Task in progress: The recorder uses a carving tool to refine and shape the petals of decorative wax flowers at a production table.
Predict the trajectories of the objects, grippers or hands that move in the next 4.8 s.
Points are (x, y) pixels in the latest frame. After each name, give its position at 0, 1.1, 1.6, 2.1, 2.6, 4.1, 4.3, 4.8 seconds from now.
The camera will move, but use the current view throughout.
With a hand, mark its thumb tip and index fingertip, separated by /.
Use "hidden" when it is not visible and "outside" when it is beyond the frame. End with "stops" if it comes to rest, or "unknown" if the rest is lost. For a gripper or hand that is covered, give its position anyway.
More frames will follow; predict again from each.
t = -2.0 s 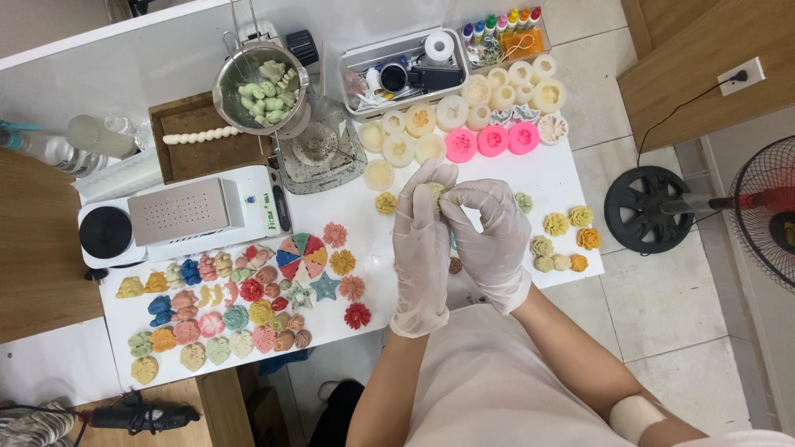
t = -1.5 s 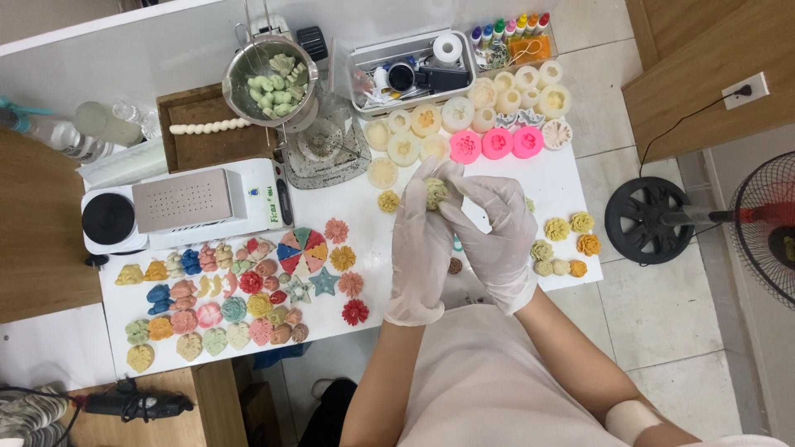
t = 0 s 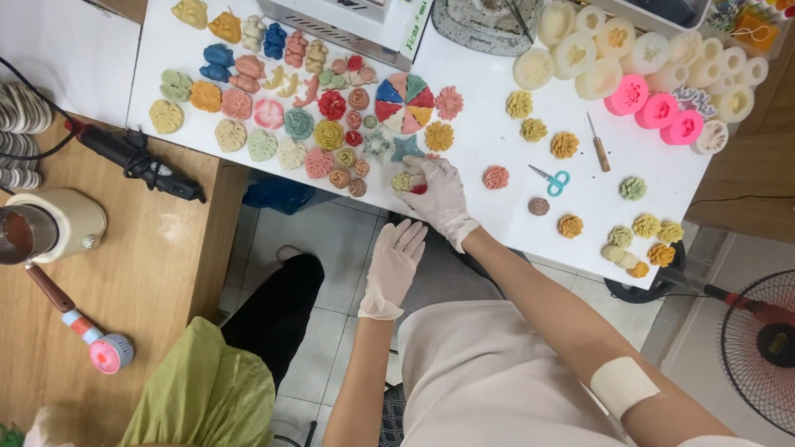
small round pale green wax flower: (401, 181) (381, 174) (387, 197) stops
pale yellow-green wax flower: (612, 253) (612, 253) (612, 253) (612, 253) (612, 253) (599, 253) (552, 226) (450, 166)
wooden-handled carving tool: (599, 147) (599, 147) (599, 147) (599, 147) (599, 147) (599, 147) (599, 147) (608, 174)
left hand: (386, 228)/(410, 221) (356, 234)/(378, 229) (371, 230)/(394, 228) (468, 237)/(482, 240) (507, 257)/(514, 263) (577, 234)/(561, 233) (567, 210)/(575, 212) (463, 150)/(483, 147)
right hand: (401, 197)/(407, 161) (373, 185)/(386, 155) (389, 191)/(409, 159) (562, 248)/(593, 242) (560, 243)/(571, 246) (608, 265)/(625, 256) (561, 246)/(584, 233) (621, 210)/(627, 205)

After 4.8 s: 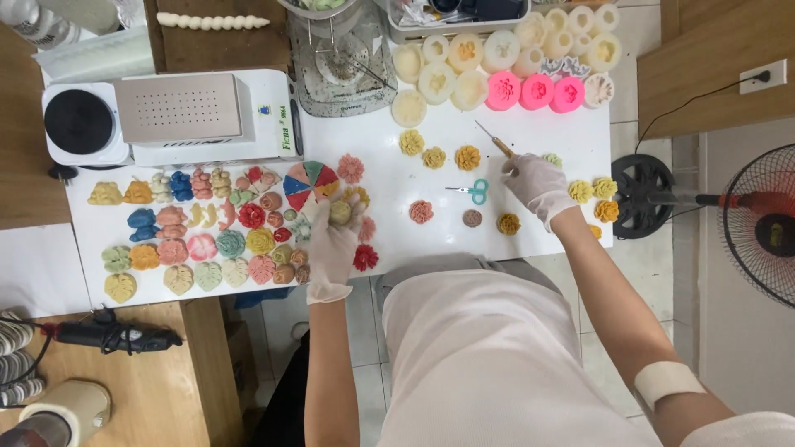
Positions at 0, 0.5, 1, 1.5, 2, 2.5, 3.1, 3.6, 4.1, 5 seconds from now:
pale yellow-green wax flower: (340, 212) (351, 201) (405, 234) (418, 123) outside outside outside (309, 2) (310, 3) outside
wooden-handled carving tool: (499, 144) (478, 154) (498, 191) (603, 81) (420, 32) (375, 47) (374, 50) (367, 50) (354, 39) (360, 47)
left hand: (322, 202)/(342, 190) (338, 194)/(359, 189) (386, 222)/(410, 226) (389, 100)/(426, 112) outside outside outside outside outside outside
right hand: (505, 176)/(509, 169) (486, 161)/(487, 152) (506, 201)/(496, 184) (581, 40)/(561, 40) outside outside outside outside outside (336, 22)/(341, 9)

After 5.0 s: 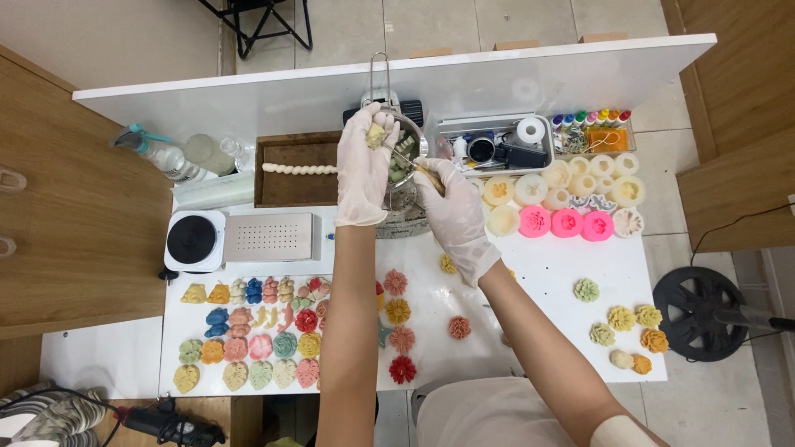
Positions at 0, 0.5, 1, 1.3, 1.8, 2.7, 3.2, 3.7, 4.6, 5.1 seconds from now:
pale yellow-green wax flower: (375, 135) (374, 134) (384, 136) (387, 137) (392, 139) (383, 136) (394, 132) (385, 132) (391, 133) (388, 127)
wooden-handled carving tool: (426, 174) (442, 180) (429, 173) (434, 171) (426, 171) (422, 162) (403, 156) (406, 158) (405, 160) (417, 152)
left hand: (365, 110)/(375, 105) (364, 111)/(376, 104) (372, 113)/(384, 109) (377, 113)/(387, 110) (385, 113)/(398, 111) (369, 110)/(382, 112) (380, 107)/(393, 114) (370, 105)/(384, 110) (380, 104)/(393, 110) (381, 98)/(391, 103)
right hand: (417, 177)/(420, 164) (435, 183)/(441, 178) (422, 180)/(426, 161) (425, 176)/(432, 157) (420, 179)/(421, 158) (413, 163)/(418, 153) (399, 163)/(413, 165) (406, 169)/(412, 156) (402, 170)/(408, 162) (419, 151)/(422, 143)

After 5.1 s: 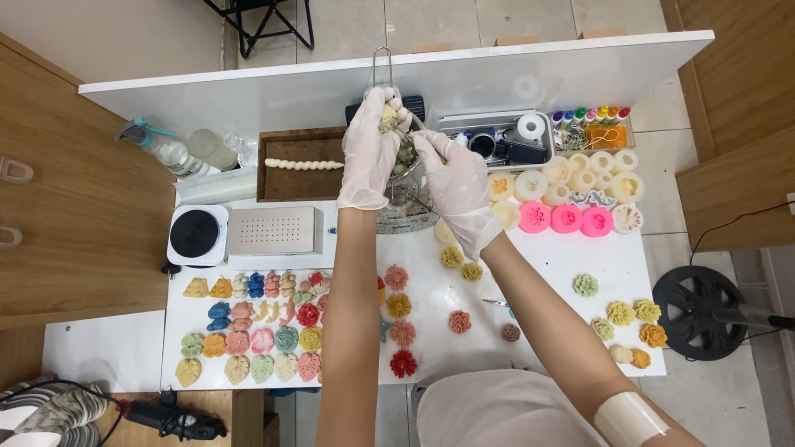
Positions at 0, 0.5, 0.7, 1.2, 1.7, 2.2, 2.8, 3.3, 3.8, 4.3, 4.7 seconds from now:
pale yellow-green wax flower: (388, 118) (385, 112) (370, 109) hidden hidden hidden (371, 134) (372, 134) (374, 134) (370, 134) (364, 135)
wooden-handled carving tool: (416, 142) (431, 157) (438, 159) (440, 177) (458, 176) (428, 187) (444, 184) (456, 184) (427, 186) (440, 194) (435, 186)
left hand: (381, 89)/(391, 94) (375, 84)/(390, 87) (383, 95)/(384, 88) (380, 106)/(385, 101) (373, 108)/(377, 102) (366, 112)/(372, 106) (364, 112)/(369, 106) (366, 110)/(371, 104) (366, 112)/(372, 106) (360, 110)/(366, 103) (351, 113)/(365, 106)
right hand: (418, 141)/(421, 133) (421, 155)/(422, 143) (430, 162)/(432, 146) (430, 177)/(435, 170) (453, 171)/(460, 172) (421, 191)/(422, 177) (431, 180)/(437, 172) (443, 180)/(448, 183) (414, 185)/(422, 177) (428, 193)/(435, 189) (425, 178)/(429, 178)

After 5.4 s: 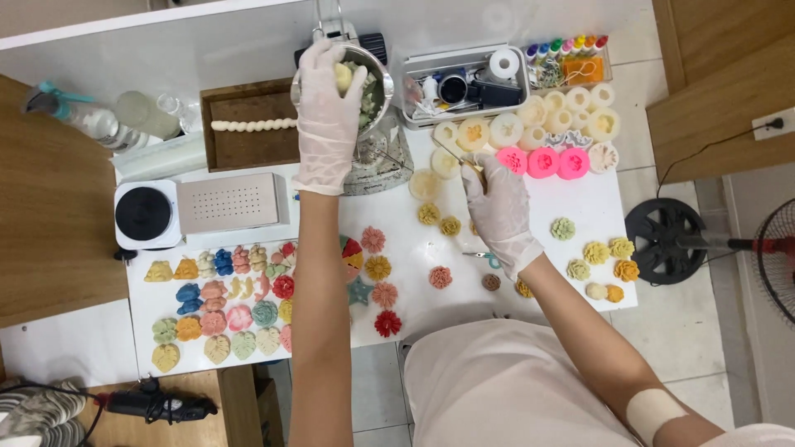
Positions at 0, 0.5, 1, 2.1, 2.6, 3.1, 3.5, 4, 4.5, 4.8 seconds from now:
pale yellow-green wax flower: (342, 77) (343, 74) (336, 78) (457, 231) (480, 235) (478, 230) (479, 230) (477, 233) (474, 233) (472, 240)
wooden-handled carving tool: (473, 166) (532, 217) (528, 223) (516, 217) stops
left hand: (355, 71)/(340, 58) (332, 45)/(352, 44) (345, 68)/(347, 57) (444, 211)/(458, 222) (464, 220)/(473, 222) (464, 214)/(470, 219) (464, 214)/(471, 219) (462, 220)/(470, 221) (459, 218)/(468, 221) (457, 225)/(465, 229)
right hand: (463, 169)/(470, 159) (528, 219)/(535, 216) (532, 228)/(535, 220) (616, 113)/(613, 116) (554, 91)/(562, 102) (559, 81)/(558, 75) (537, 100)/(538, 91) (546, 101)/(553, 95) (543, 105)/(540, 102) (552, 98)/(542, 95)

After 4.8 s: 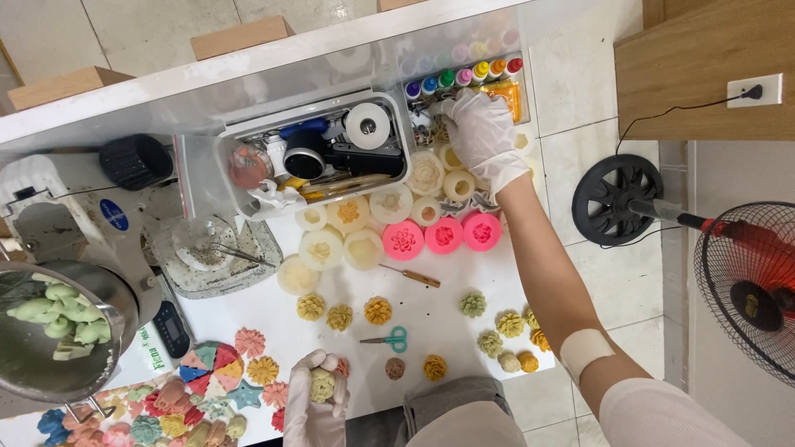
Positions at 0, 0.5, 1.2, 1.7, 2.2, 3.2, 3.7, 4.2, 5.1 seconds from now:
pale yellow-green wax flower: (322, 385) (325, 386) (327, 383) (326, 380) (327, 378) (323, 378) (326, 389) (326, 407) (341, 420)
left hand: (300, 371)/(320, 356) (303, 373)/(324, 358) (305, 368)/(324, 354) (304, 366)/(323, 352) (305, 365)/(324, 350) (302, 367)/(320, 352) (303, 378)/(322, 359) (304, 394)/(320, 377) (318, 411)/(335, 388)
right hand: (447, 122)/(435, 115) (463, 139)/(450, 126) (458, 129)/(447, 116) (463, 119)/(453, 102) (450, 120)/(453, 117) (438, 128)/(448, 116) (461, 123)/(465, 116) (448, 122)/(444, 114) (464, 131)/(459, 112)

